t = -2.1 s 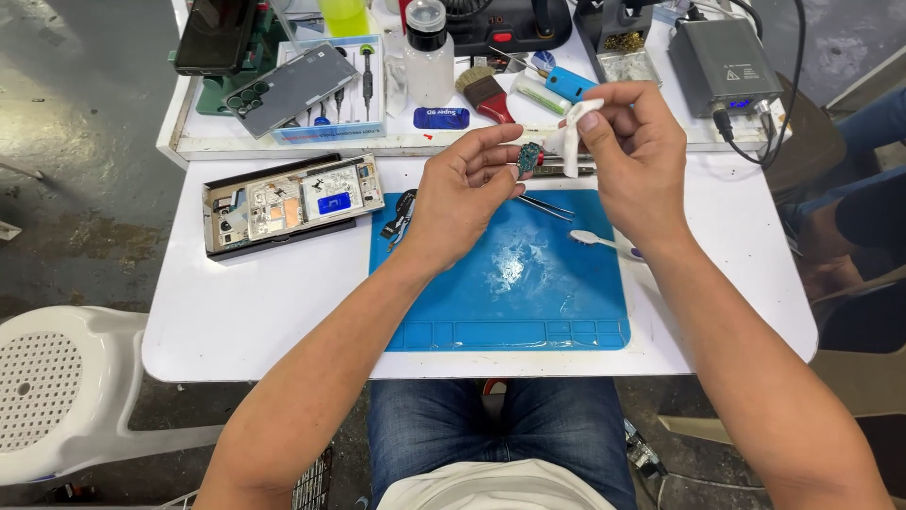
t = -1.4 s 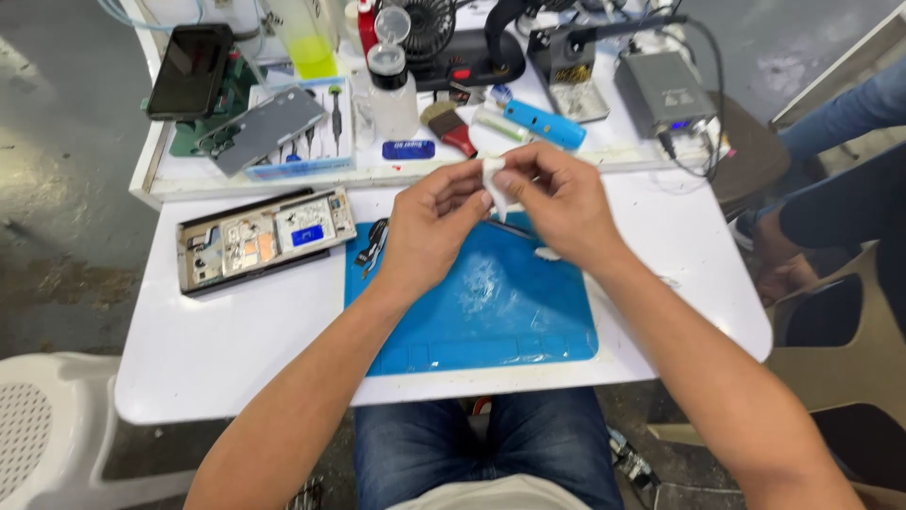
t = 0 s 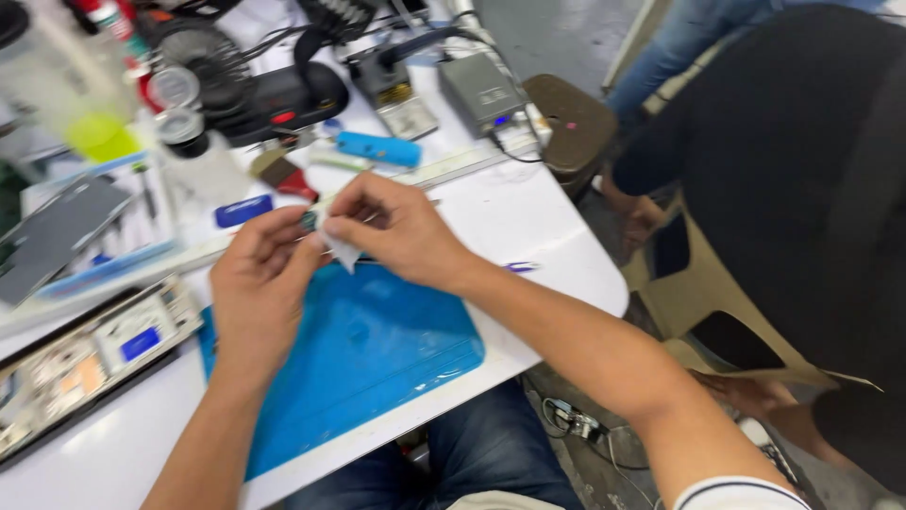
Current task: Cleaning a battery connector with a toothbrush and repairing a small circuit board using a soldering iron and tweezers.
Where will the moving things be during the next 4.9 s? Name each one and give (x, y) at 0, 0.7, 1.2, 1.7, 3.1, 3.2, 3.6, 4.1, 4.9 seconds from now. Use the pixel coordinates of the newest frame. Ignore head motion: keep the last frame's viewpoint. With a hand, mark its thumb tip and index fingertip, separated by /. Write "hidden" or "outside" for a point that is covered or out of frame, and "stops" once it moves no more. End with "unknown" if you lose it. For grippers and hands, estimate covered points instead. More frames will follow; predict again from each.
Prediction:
white tissue: (338, 244) (343, 230) (345, 247) (338, 237) (334, 244) (345, 242) (343, 247) (328, 248) (330, 223)
left hand: (318, 238)/(301, 209) (321, 239)/(304, 210) (331, 243)/(319, 214) (325, 240)/(314, 212) (325, 243)/(315, 216) (331, 245)/(321, 217) (330, 244)/(318, 213) (292, 222)/(319, 217) (294, 224)/(282, 193)
right hand: (327, 223)/(330, 203) (334, 207)/(325, 200) (330, 214)/(326, 216) (327, 219)/(323, 219) (321, 220)/(320, 220) (323, 219)/(324, 222) (322, 218)/(321, 222) (320, 226)/(304, 223) (331, 200)/(325, 198)

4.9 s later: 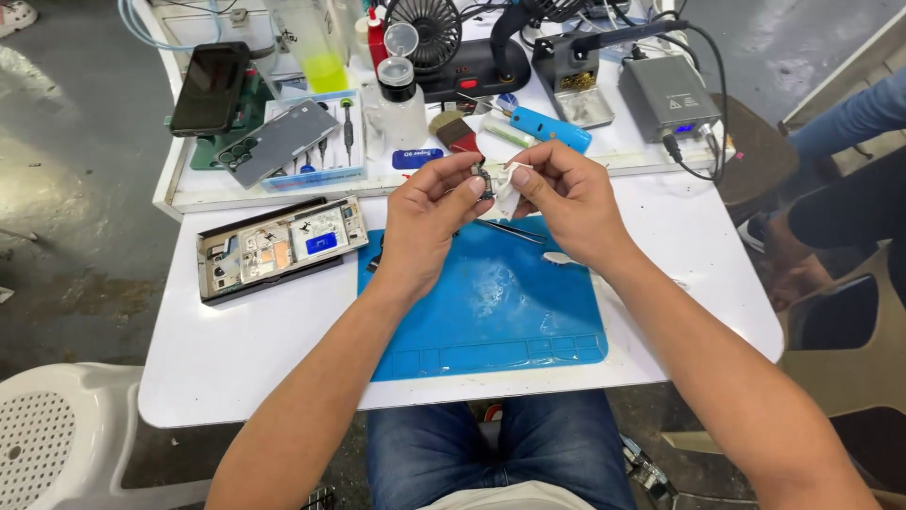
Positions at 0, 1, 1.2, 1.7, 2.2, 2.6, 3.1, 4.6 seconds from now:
white tissue: (507, 190) (506, 198) (496, 212) (509, 206) (503, 206) (511, 207) (515, 170) (505, 200)
left hand: (481, 182)/(476, 152) (495, 189)/(488, 158) (493, 197)/(497, 167) (495, 197)/(495, 168) (491, 196)/(493, 167) (496, 198)/(495, 171) (486, 190)/(491, 160) (489, 194)/(491, 167)
right hand: (517, 169)/(510, 167) (504, 175)/(501, 167) (502, 188)/(503, 176) (503, 182)/(503, 173) (498, 183)/(493, 173) (497, 183)/(496, 174) (532, 157)/(526, 150) (513, 183)/(508, 175)

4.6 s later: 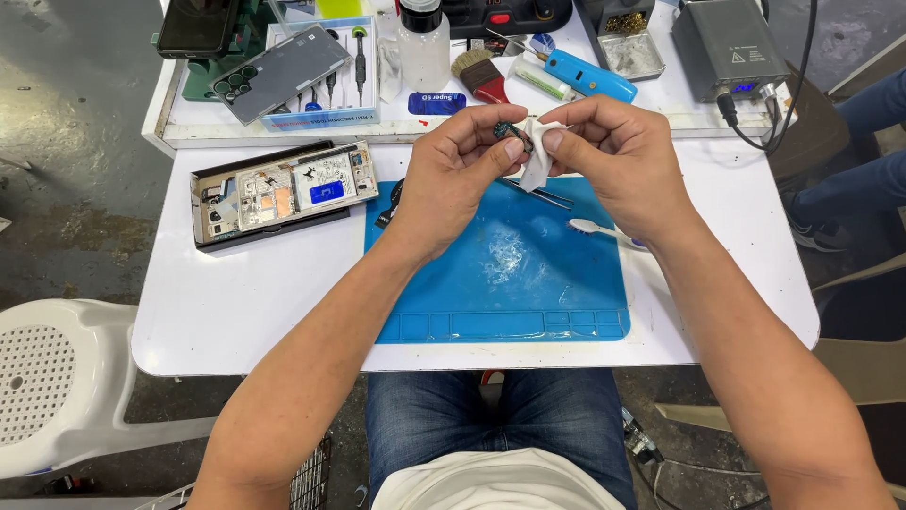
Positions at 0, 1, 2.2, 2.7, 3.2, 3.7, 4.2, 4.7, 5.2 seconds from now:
small green circuit board: (510, 135) (513, 131) (524, 138) (525, 138) (525, 140) (523, 137) (505, 112) (511, 117) (524, 132)
white tissue: (537, 154) (539, 159) (525, 175) (522, 176) (521, 176) (522, 176) (523, 152) (527, 159) (533, 170)
left hand: (520, 146)/(524, 114) (520, 143)/(516, 104) (523, 152)/(529, 113) (518, 152)/(530, 110) (520, 152)/(533, 115) (520, 152)/(530, 113) (512, 129)/(502, 87) (517, 134)/(510, 93) (524, 147)/(522, 113)
right hand: (547, 135)/(542, 125) (557, 132)/(550, 133) (528, 164)/(530, 159) (525, 165)/(528, 163) (524, 164)/(526, 165) (528, 162)/(528, 161) (539, 135)/(531, 135) (538, 138)/(533, 135) (537, 150)/(540, 154)

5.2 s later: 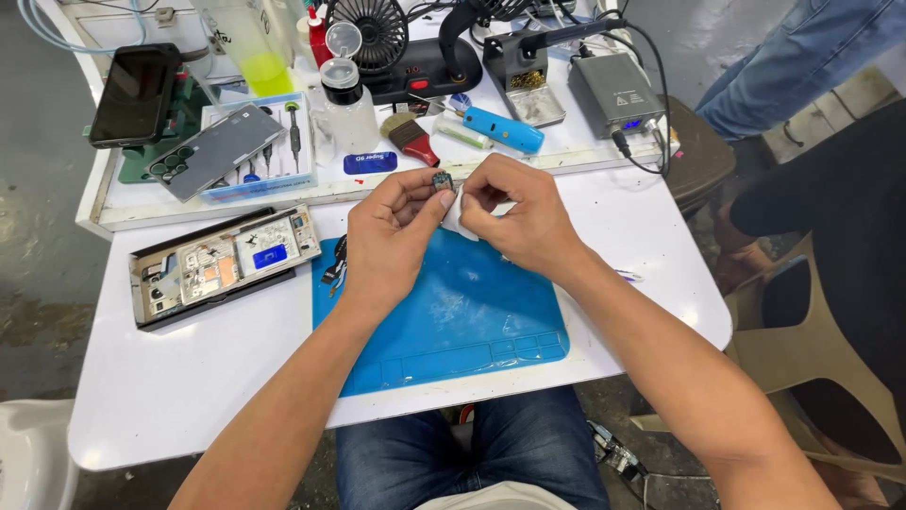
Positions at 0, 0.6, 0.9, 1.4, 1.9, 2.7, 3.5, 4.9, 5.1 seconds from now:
white tissue: (456, 214) (468, 174) (471, 176) (468, 181) (464, 191) (465, 200) (466, 205) (455, 206) (463, 202)
left hand: (443, 196)/(438, 167) (435, 184)/(435, 171) (433, 185)/(428, 159) (443, 193)/(438, 160) (451, 200)/(450, 167) (448, 201)/(456, 175) (451, 206)/(456, 182) (446, 214)/(438, 165) (449, 218)/(438, 155)
right hand: (457, 196)/(460, 199) (480, 160)/(473, 164) (490, 164)/(484, 165) (477, 165)/(466, 163) (468, 183)/(463, 176) (464, 189)/(464, 187) (462, 193)/(460, 190) (455, 195)/(457, 187) (464, 183)/(469, 185)

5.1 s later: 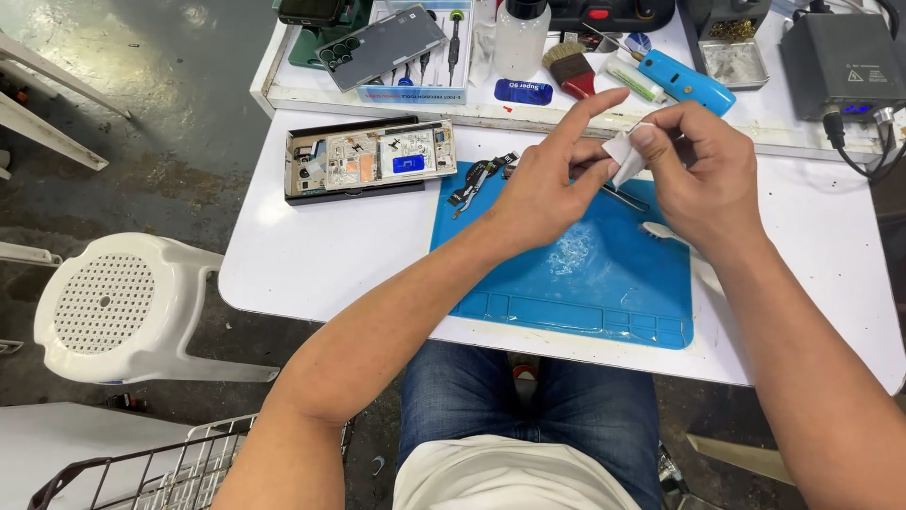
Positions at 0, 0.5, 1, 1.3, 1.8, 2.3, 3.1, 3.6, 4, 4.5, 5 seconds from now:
white tissue: (626, 153) (632, 136) (636, 130) (628, 134) (625, 138) (623, 144) (629, 133) (623, 139) (618, 144) stops
left hand: (611, 165)/(625, 91) (610, 142)/(617, 124) (612, 124)/(628, 105) (602, 131)/(620, 107) (610, 135)/(624, 112) (611, 136)/(625, 118) (607, 126)/(612, 118) (603, 128)/(607, 118) (596, 133)/(606, 116) (594, 137)/(605, 128) (594, 131)/(605, 121)
right hand: (637, 131)/(639, 135) (632, 131)/(628, 134) (637, 123)/(630, 114) (630, 128)/(621, 122) (631, 129)/(618, 126) (633, 127)/(616, 134) (636, 125)/(624, 122) (627, 141)/(625, 112) (614, 147)/(617, 150) (609, 148)/(613, 124) (607, 145)/(608, 128)

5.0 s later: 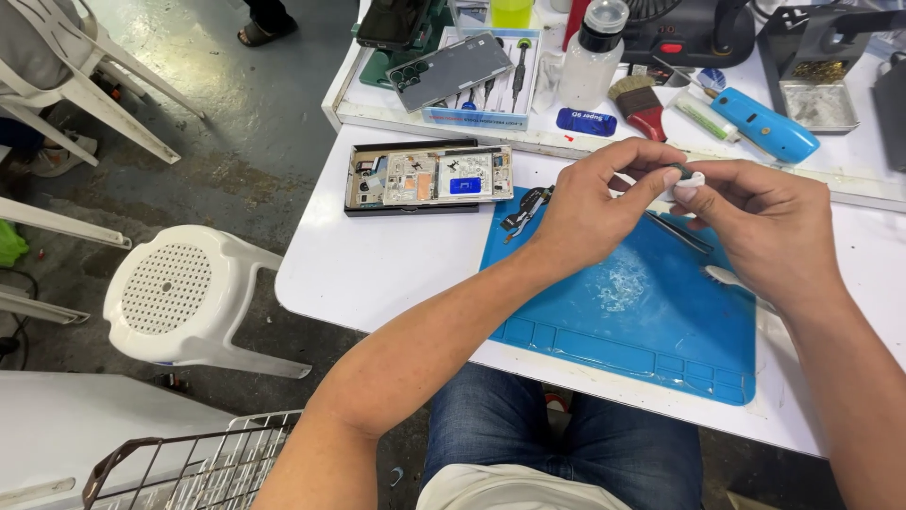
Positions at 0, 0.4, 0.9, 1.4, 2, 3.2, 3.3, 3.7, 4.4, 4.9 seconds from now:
small green circuit board: (681, 171) (684, 167) (692, 162) (670, 163) (700, 188) (696, 189) (703, 185) (644, 82) (421, 128) (390, 162)
white tissue: (688, 184) (695, 176) (689, 172) (712, 149) (699, 173) (696, 175) (706, 170) (752, 180) (721, 189) (709, 198)
left hand: (672, 171)/(684, 161) (672, 166)/(678, 153) (679, 160)/(683, 148) (661, 153)/(686, 134) (675, 195)/(688, 146) (677, 195)/(686, 146) (677, 196)/(685, 145) (611, 100)/(633, 76) (401, 131)/(409, 130) (382, 167)/(390, 154)
right hand: (682, 184)/(684, 167) (718, 164)/(688, 150) (699, 175)/(695, 162) (749, 147)/(737, 142) (705, 172)/(698, 157) (702, 173)/(701, 161) (707, 170)/(701, 162) (777, 142)/(765, 153) (743, 162)/(735, 159) (726, 169)/(720, 162)

